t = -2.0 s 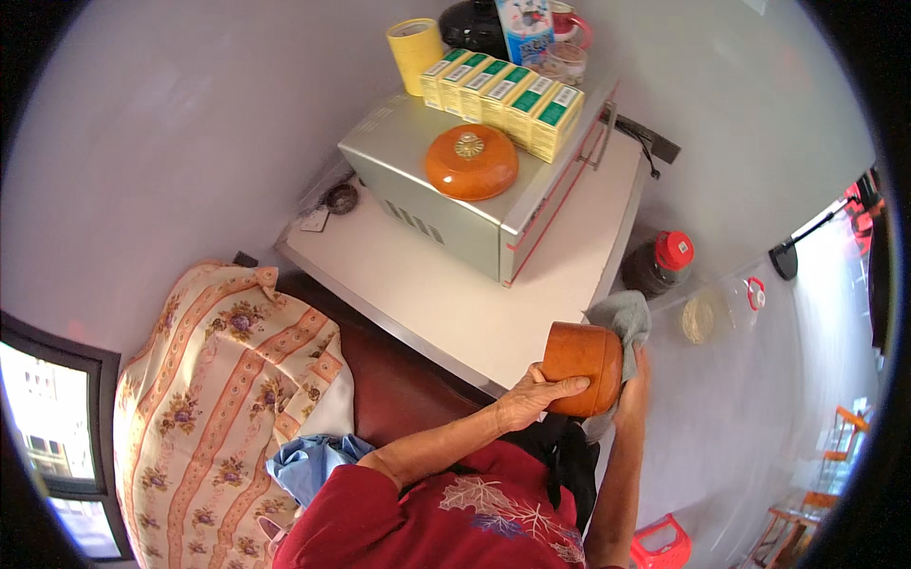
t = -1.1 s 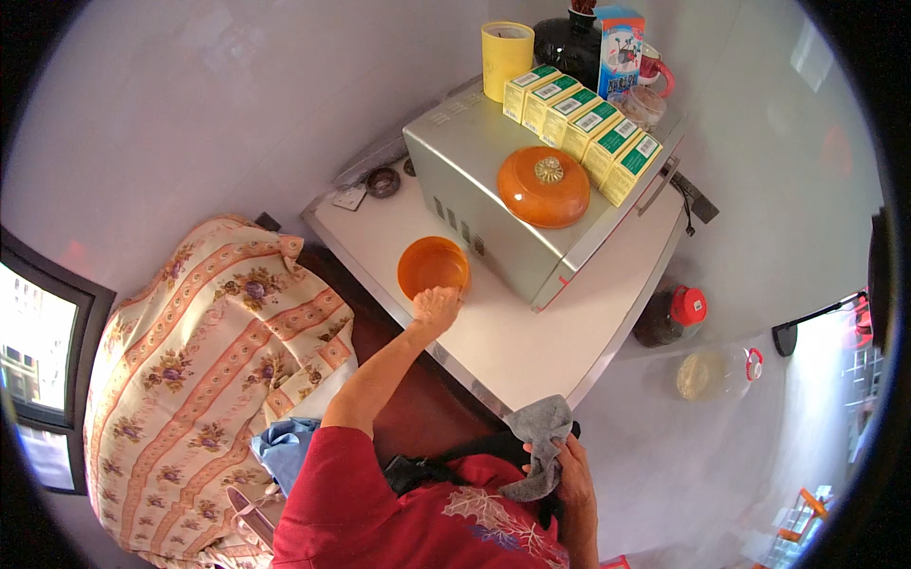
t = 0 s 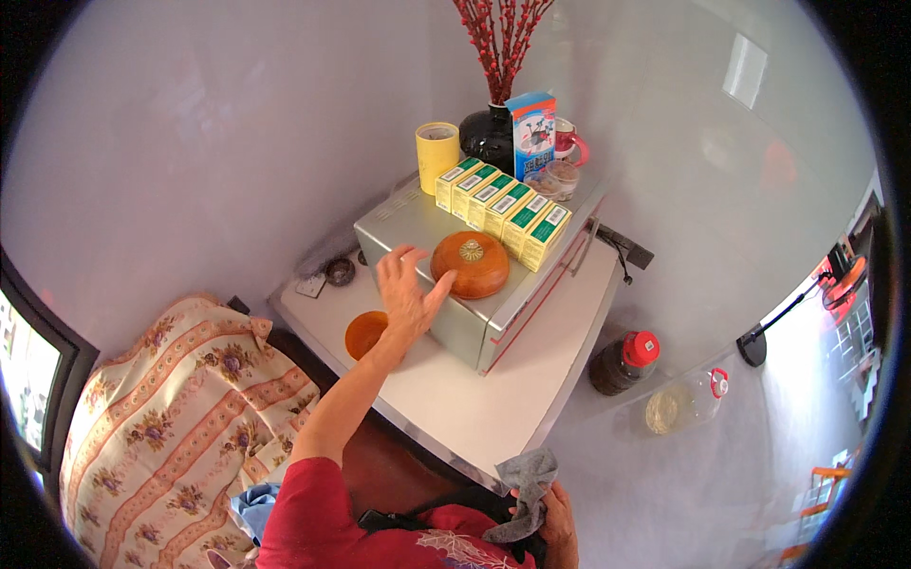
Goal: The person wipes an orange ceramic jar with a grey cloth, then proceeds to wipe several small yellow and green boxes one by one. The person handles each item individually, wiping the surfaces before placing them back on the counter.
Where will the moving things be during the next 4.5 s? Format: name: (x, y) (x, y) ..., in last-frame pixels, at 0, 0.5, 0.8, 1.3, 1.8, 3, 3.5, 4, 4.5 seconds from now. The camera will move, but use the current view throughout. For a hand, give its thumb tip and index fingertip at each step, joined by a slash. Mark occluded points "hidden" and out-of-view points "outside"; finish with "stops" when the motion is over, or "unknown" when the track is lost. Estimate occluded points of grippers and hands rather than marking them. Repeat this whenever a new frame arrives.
orange lid with gold knob: (470, 265) (475, 269) (550, 384) (586, 431) (564, 443) (570, 417) (550, 448) (564, 429) (572, 447)
grey cloth: (524, 491) (544, 493) (608, 421) (629, 451) (579, 401) (613, 428) (577, 425) (589, 467) (620, 422)
left hand: (451, 276)/(424, 253) (470, 263)/(465, 251) (549, 388)/(546, 370) (562, 438)/(577, 410) (560, 462)/(570, 417) (561, 444)/(566, 405) (546, 482)/(564, 449) (547, 451)/(558, 413) (561, 457)/(585, 428)
right hand: (543, 485)/(533, 477) (563, 489)/(557, 478) (579, 449)/(607, 428) (639, 437)/(649, 423) (578, 456)/(586, 427) (610, 444)/(633, 426) (583, 443)/(594, 421) (608, 451)/(609, 430) (628, 421)/(623, 406)

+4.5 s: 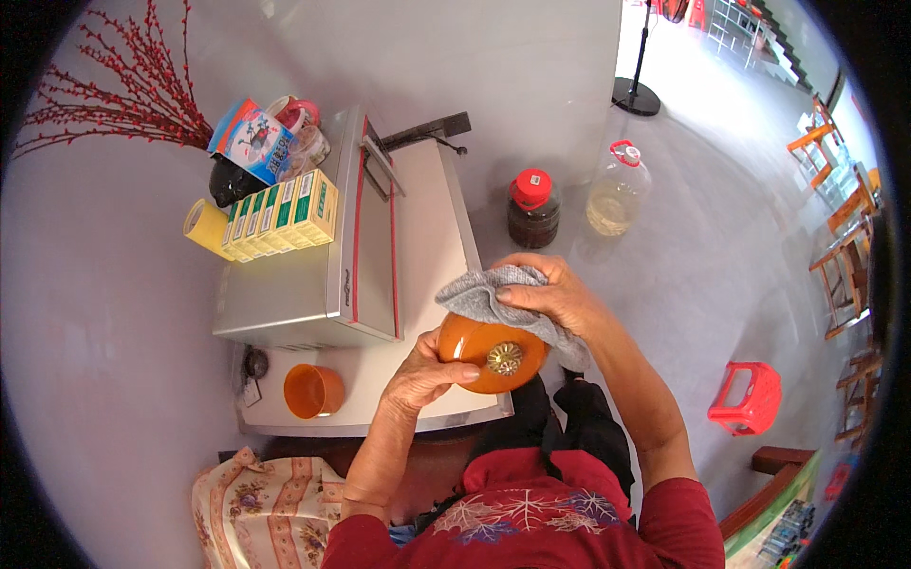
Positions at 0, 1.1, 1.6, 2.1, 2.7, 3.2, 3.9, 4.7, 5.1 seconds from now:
orange lid with gold knob: (492, 349) (486, 329) (472, 313) (484, 332) (471, 346) (476, 385) (472, 361) stops
grey cloth: (498, 299) (485, 272) (457, 334) (530, 342) (462, 387) (458, 342) (515, 391) (492, 349) (504, 342)
left hand: (475, 374)/(482, 326) (474, 348)/(463, 320) (436, 337)/(460, 322) (431, 339)/(469, 317) (424, 349)/(464, 330) (428, 348)/(462, 326) (466, 370)/(461, 323) (456, 378)/(448, 312) (444, 380)/(445, 311)
right hand: (500, 294)/(492, 280) (507, 273)/(499, 254) (473, 381)/(463, 359) (532, 334)/(523, 313) (486, 423)/(482, 401) (489, 347)/(482, 317) (496, 378)/(505, 372) (484, 337)/(493, 322) (500, 343)/(503, 323)

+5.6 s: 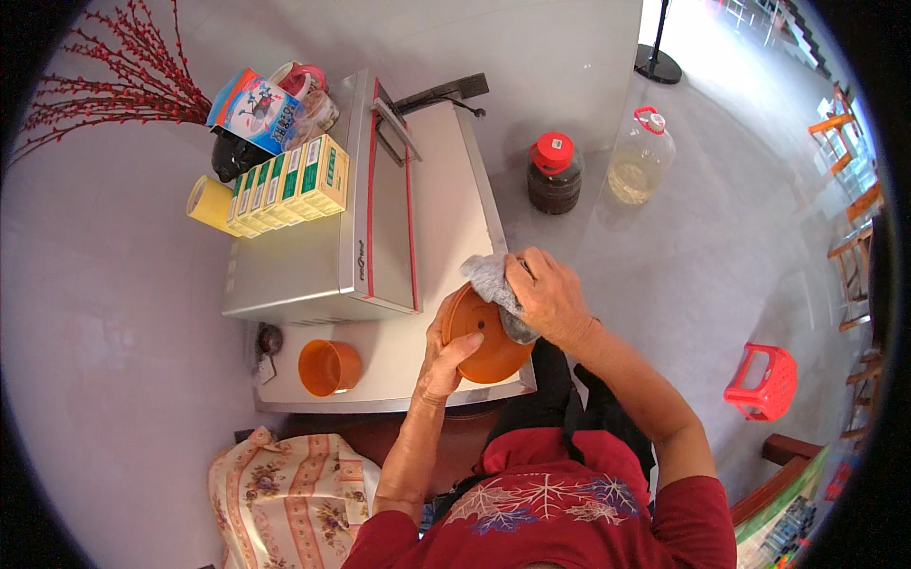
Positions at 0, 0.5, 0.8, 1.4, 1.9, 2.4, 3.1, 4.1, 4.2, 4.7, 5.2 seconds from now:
orange lid with gold knob: (485, 334) (487, 327) (497, 319) (489, 335) (496, 336) (487, 325) (504, 327) (543, 306) (570, 312) (572, 311) (555, 313)
grey cloth: (497, 289) (510, 327) (475, 344) (540, 383) (528, 295) (555, 377) (506, 385) (531, 361) (549, 329) (565, 359) (533, 339)
left hand: (477, 340)/(477, 293) (480, 335)/(473, 300) (473, 334)/(474, 302) (474, 344)/(465, 306) (483, 348)/(471, 300) (479, 336)/(458, 301) (464, 338)/(475, 308) (490, 308)/(519, 296) (524, 303)/(550, 286) (520, 310)/(554, 295) (487, 308)/(527, 294)
right hand: (513, 286)/(509, 267) (519, 345)/(523, 333) (487, 360)/(486, 339) (543, 365)/(533, 354) (522, 296)/(523, 273) (555, 362)/(555, 353) (505, 385)/(495, 373) (521, 353)/(513, 321) (546, 326)/(548, 298) (563, 341)/(563, 314) (528, 350)/(524, 324)

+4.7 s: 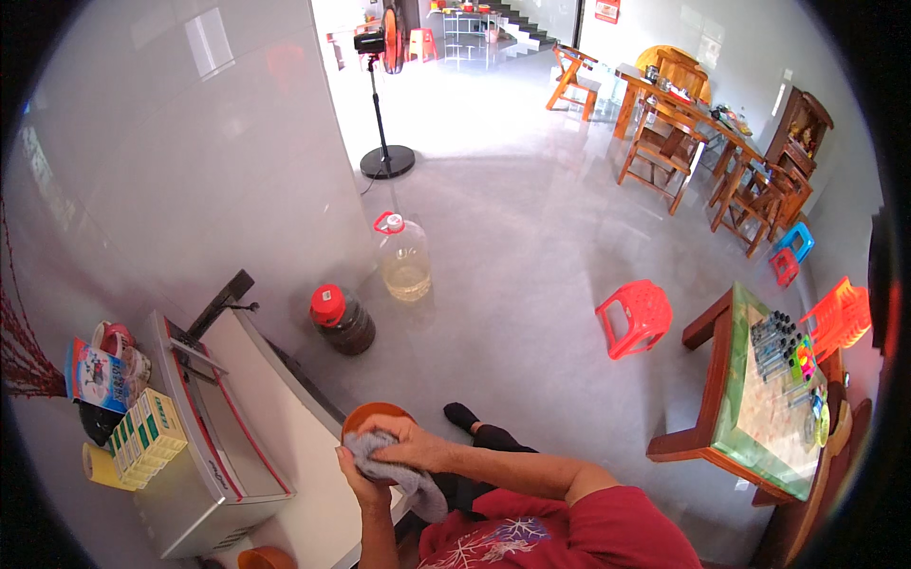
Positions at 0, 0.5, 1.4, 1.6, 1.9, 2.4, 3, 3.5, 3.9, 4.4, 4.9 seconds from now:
orange lid with gold knob: (379, 427) (368, 436) (363, 462) (354, 470) (353, 464) (355, 452) (355, 468) (327, 466) (340, 454) (358, 473) (332, 463)
grey cloth: (387, 464) (357, 464) (371, 497) (398, 511) (370, 459) (328, 479) (376, 445) (396, 495) (395, 466) (348, 437) (409, 492)
left hand: (338, 450)/(359, 424) (316, 462)/(340, 436) (320, 472)/(342, 452) (313, 473)/(337, 450) (329, 469)/(338, 446) (302, 482)/(328, 451) (342, 480)/(335, 450) (310, 484)/(308, 461) (343, 480)/(324, 464) (323, 472)/(327, 462) (304, 472)/(304, 463)
right hand: (376, 453)/(361, 436) (361, 474)/(341, 459) (380, 506)/(359, 498) (391, 507)/(368, 506) (378, 475)/(360, 460) (349, 494)/(324, 480) (368, 433)/(360, 417) (382, 475)/(381, 475) (382, 442)/(380, 424) (357, 441)/(346, 422) (391, 479)/(391, 463)

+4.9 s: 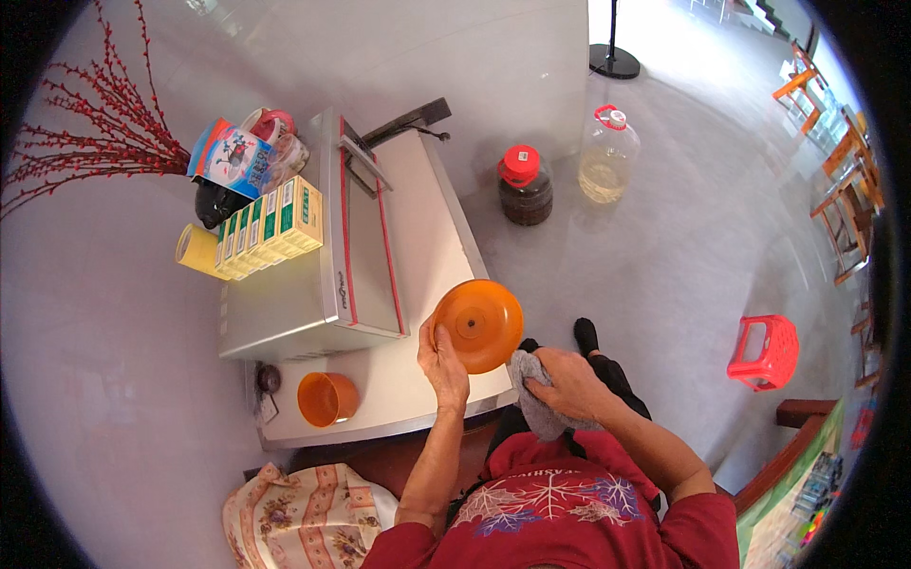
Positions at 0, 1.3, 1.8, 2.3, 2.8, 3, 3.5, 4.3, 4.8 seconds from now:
orange lid with gold knob: (477, 326) (496, 332) (489, 352) (513, 362) (500, 336) (502, 320) (496, 328) (492, 323) (481, 322)
grey cloth: (538, 394) (516, 336) (507, 341) (536, 341) (539, 377) (533, 382) (530, 316) (529, 304) (508, 343)
left hand: (443, 323)/(445, 313) (482, 342)/(466, 321) (492, 354)/(484, 332) (502, 371)/(505, 344) (481, 342)/(477, 331) (487, 336)/(479, 326) (490, 323)/(500, 314) (497, 344)/(481, 312) (498, 352)/(491, 322)
right hand: (531, 372)/(539, 355) (522, 352)/(521, 343) (527, 364)/(513, 339) (536, 329)/(527, 319) (555, 326)/(529, 318) (534, 339)/(532, 315) (548, 323)/(543, 304) (534, 335)/(534, 296) (516, 366)/(506, 331)

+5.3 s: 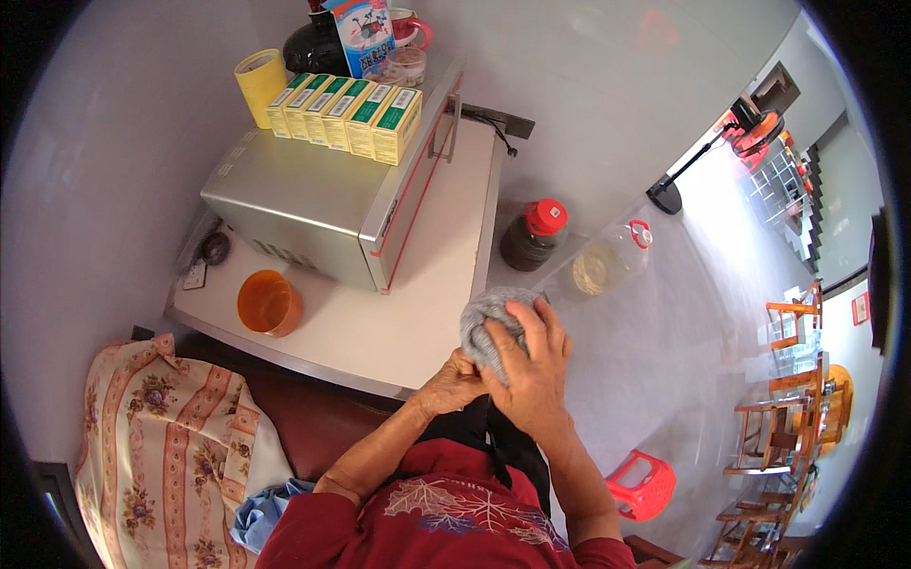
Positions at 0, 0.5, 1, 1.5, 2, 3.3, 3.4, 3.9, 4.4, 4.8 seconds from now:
orange lid with gold knob: (504, 334) (506, 341) (474, 316) (484, 347) (505, 353) (258, 298) (261, 300) (269, 301) (244, 296) (244, 296)
grey cloth: (492, 327) (535, 365) (487, 395) (504, 411) (518, 409) (483, 415) (483, 414) (481, 418) (482, 418) (489, 417)
left hand: (503, 379)/(506, 351) (503, 371)/(507, 331) (497, 336)/(487, 309) (465, 351)/(478, 330) (477, 362)/(461, 324) (260, 291)/(254, 287) (263, 292)/(258, 289) (269, 292)/(263, 287) (313, 227)/(288, 204) (395, 164)/(419, 91)
right hand: (491, 365)/(498, 326) (553, 328)/(545, 316) (498, 397)/(504, 369) (535, 373)/(523, 358) (531, 377)/(531, 346) (491, 402)/(486, 386) (491, 402)/(486, 387) (488, 404)/(481, 391) (489, 405)/(485, 389) (499, 406)/(493, 392)

